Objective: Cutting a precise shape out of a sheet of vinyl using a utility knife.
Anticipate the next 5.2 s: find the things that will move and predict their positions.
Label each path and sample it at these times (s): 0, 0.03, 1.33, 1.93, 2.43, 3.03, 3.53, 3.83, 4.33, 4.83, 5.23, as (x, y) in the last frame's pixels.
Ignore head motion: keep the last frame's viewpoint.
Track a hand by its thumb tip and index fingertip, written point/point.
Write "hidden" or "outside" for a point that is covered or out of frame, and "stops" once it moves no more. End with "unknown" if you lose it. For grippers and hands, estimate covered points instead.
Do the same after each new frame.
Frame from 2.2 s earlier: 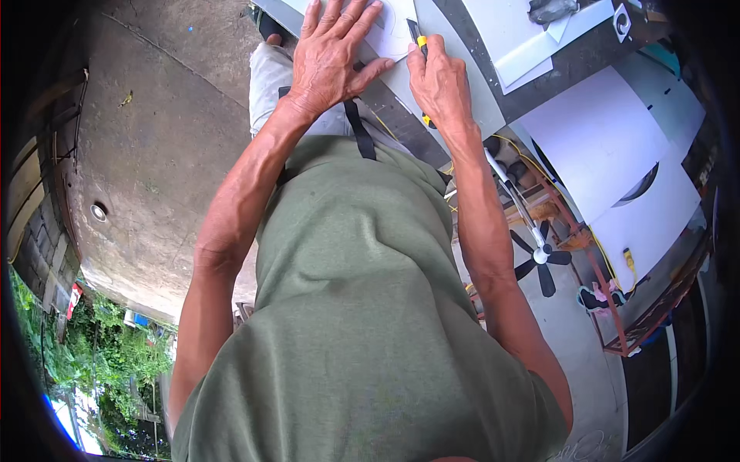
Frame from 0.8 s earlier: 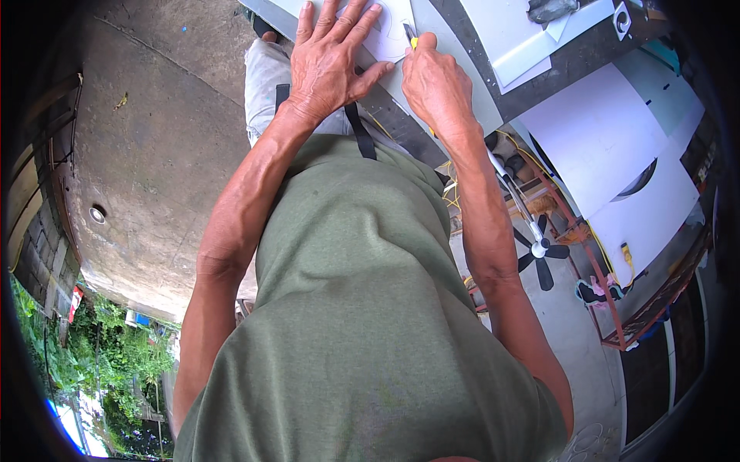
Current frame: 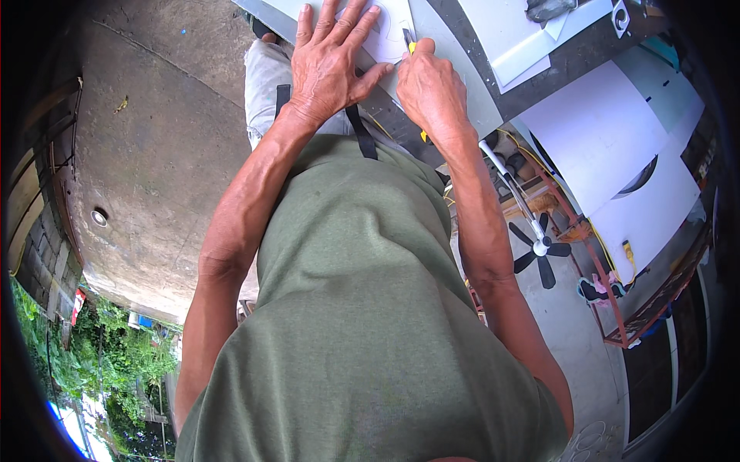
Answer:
yellow and black utility knife: (414, 54) (414, 54) (439, 58) (435, 63) (433, 65) (433, 71) (432, 78) (435, 69) (443, 64) stops
small white vinyl piece with cutout: (383, 30) (383, 30) (396, 41) (398, 48) (398, 48) (398, 47) (398, 47) (398, 49) (400, 57) (402, 58) (400, 52)
left hand: (382, 65)/(373, 9) (383, 65)/(374, 9) (384, 80)/(377, 28) (388, 70)/(403, 10) (388, 69)/(403, 10) unknown
right hand: (402, 60)/(420, 62) (401, 60)/(420, 62) (438, 64)/(452, 59) (431, 70)/(446, 71) (427, 72)/(442, 75) (424, 75)/(440, 79) (422, 73)/(437, 80) (429, 73)/(445, 75) (440, 70)/(454, 70) (445, 76)/(460, 77) (438, 72)/(453, 71)

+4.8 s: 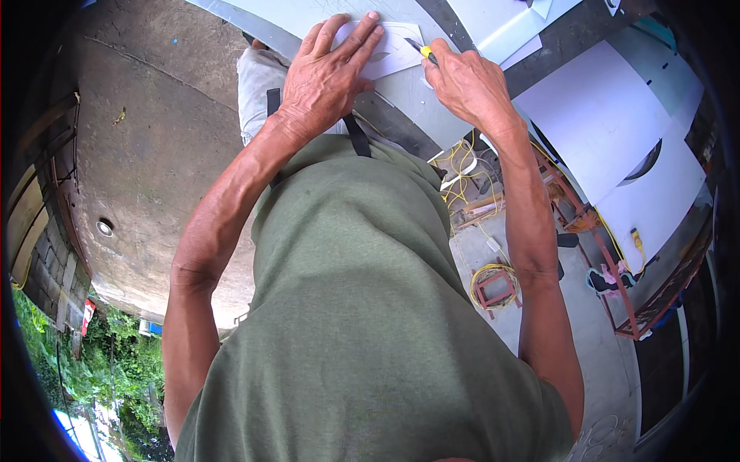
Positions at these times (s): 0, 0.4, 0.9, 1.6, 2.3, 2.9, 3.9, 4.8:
yellow and black utility knife: (431, 58) (427, 55) (424, 55) (418, 54) (415, 59) (415, 69) (419, 60) (415, 66)
left hand: (367, 84)/(382, 28) (346, 68)/(378, 20) (344, 69)/(379, 21) (344, 66)/(378, 20) (344, 58)/(378, 21) (343, 59)/(377, 20) (358, 83)/(384, 35) (360, 82)/(383, 35)

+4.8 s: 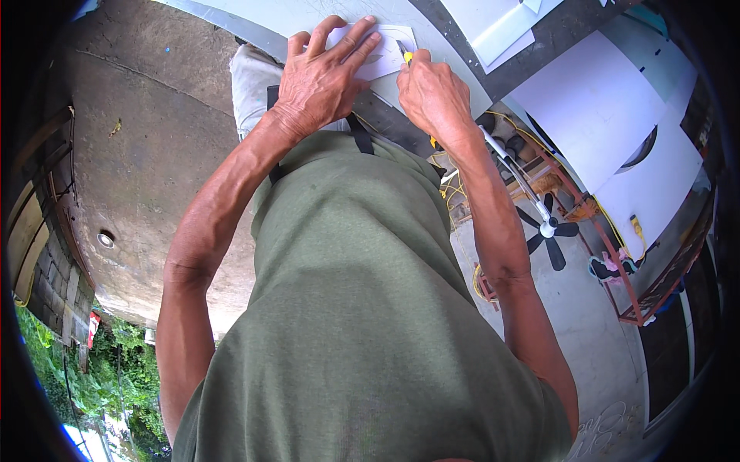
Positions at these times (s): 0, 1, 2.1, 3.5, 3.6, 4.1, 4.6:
yellow and black utility knife: (412, 65) (433, 113) (409, 68) stops
small white vinyl piece with cutout: (377, 50) (383, 55) (400, 25) stops
left hand: (357, 83)/(379, 36) (340, 45)/(397, 41) (362, 58)/(394, 5) (361, 57)/(392, 7) (363, 56)/(393, 5) (361, 57)/(393, 6) (370, 58)/(395, 10)
right hand: (401, 70)/(419, 75) (419, 97)/(423, 107) (396, 67)/(411, 72) stops

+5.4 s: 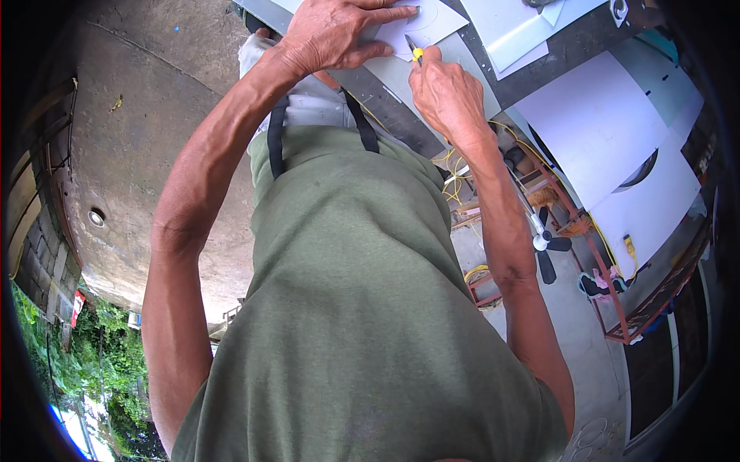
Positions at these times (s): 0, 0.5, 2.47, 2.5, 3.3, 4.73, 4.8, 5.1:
yellow and black utility knife: (422, 64) (423, 63) (428, 66) (429, 67) (447, 73) (433, 55) stops
left hand: (381, 51)/(416, 9) (380, 50)/(415, 10) (387, 52)/(422, 4) (387, 52)/(423, 4) (397, 44)/outside (393, 47)/(412, 1) stops
right hand: (413, 67)/(430, 69) (417, 67)/(433, 68) (422, 68)/(437, 70) (424, 67)/(438, 70) (428, 57)/(444, 62) (434, 64)/(446, 62) (434, 65)/(447, 63) (443, 63)/(449, 59)

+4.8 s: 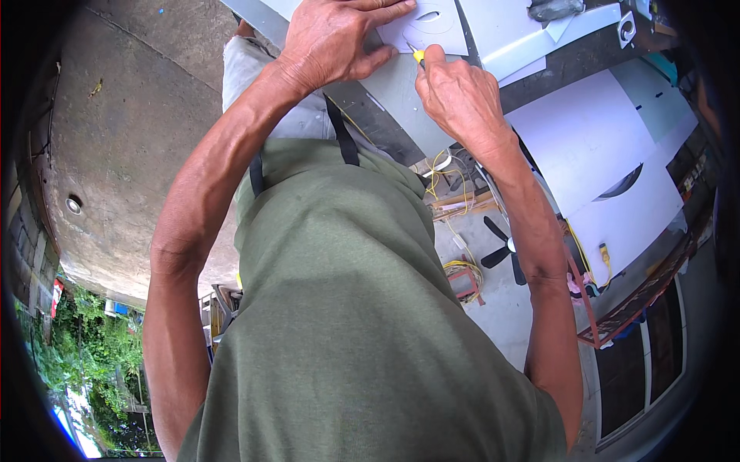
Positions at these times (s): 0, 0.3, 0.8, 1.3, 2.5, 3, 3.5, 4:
yellow and black utility knife: (423, 62) (423, 60) (427, 59) (468, 79) (446, 48) (449, 57) (409, 72) (467, 98)
small white vinyl piece with cutout: (422, 24) (425, 23) (423, 23) (417, 23) (400, 10) (402, 12) (374, 34) (373, 3)
left hand: (381, 51)/(409, 2) (380, 50)/(409, 2) (379, 51)/(410, 4) (376, 29)/(419, 1) (359, 26)/outside (357, 25)/outside (378, 60)/outside (359, 59)/(407, 64)
right hand: (424, 71)/(437, 71) (433, 70)/(441, 66) (439, 61)/(449, 63) (454, 71)/(465, 82) (433, 39)/(448, 30) (446, 34)/(455, 40) (410, 49)/(404, 54) (486, 80)/(469, 75)

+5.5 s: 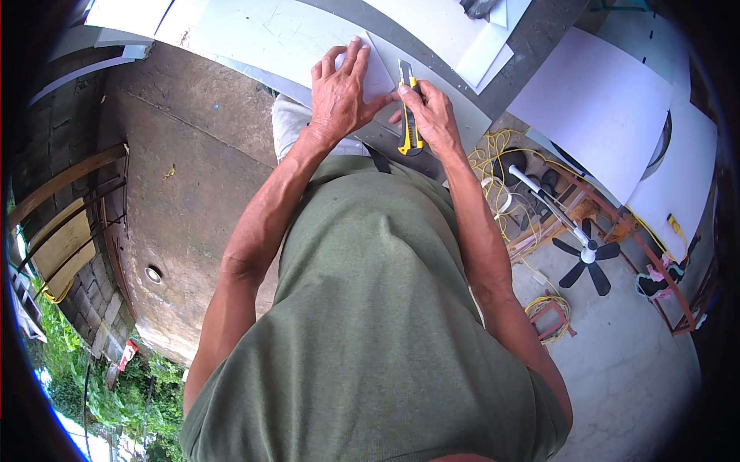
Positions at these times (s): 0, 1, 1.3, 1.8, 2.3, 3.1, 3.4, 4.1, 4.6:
yellow and black utility knife: (409, 110) (409, 87) (407, 86) (406, 85) (403, 82) (402, 84) (402, 85) (403, 88) (405, 93)
right hand: (403, 85)/(403, 94) (398, 89)/(412, 92) (396, 87)/(411, 90) (396, 88)/(411, 89) (398, 89)/(411, 88) (401, 99)/(410, 93) (402, 100)/(411, 94) (397, 99)/(412, 98) (403, 109)/(412, 103)

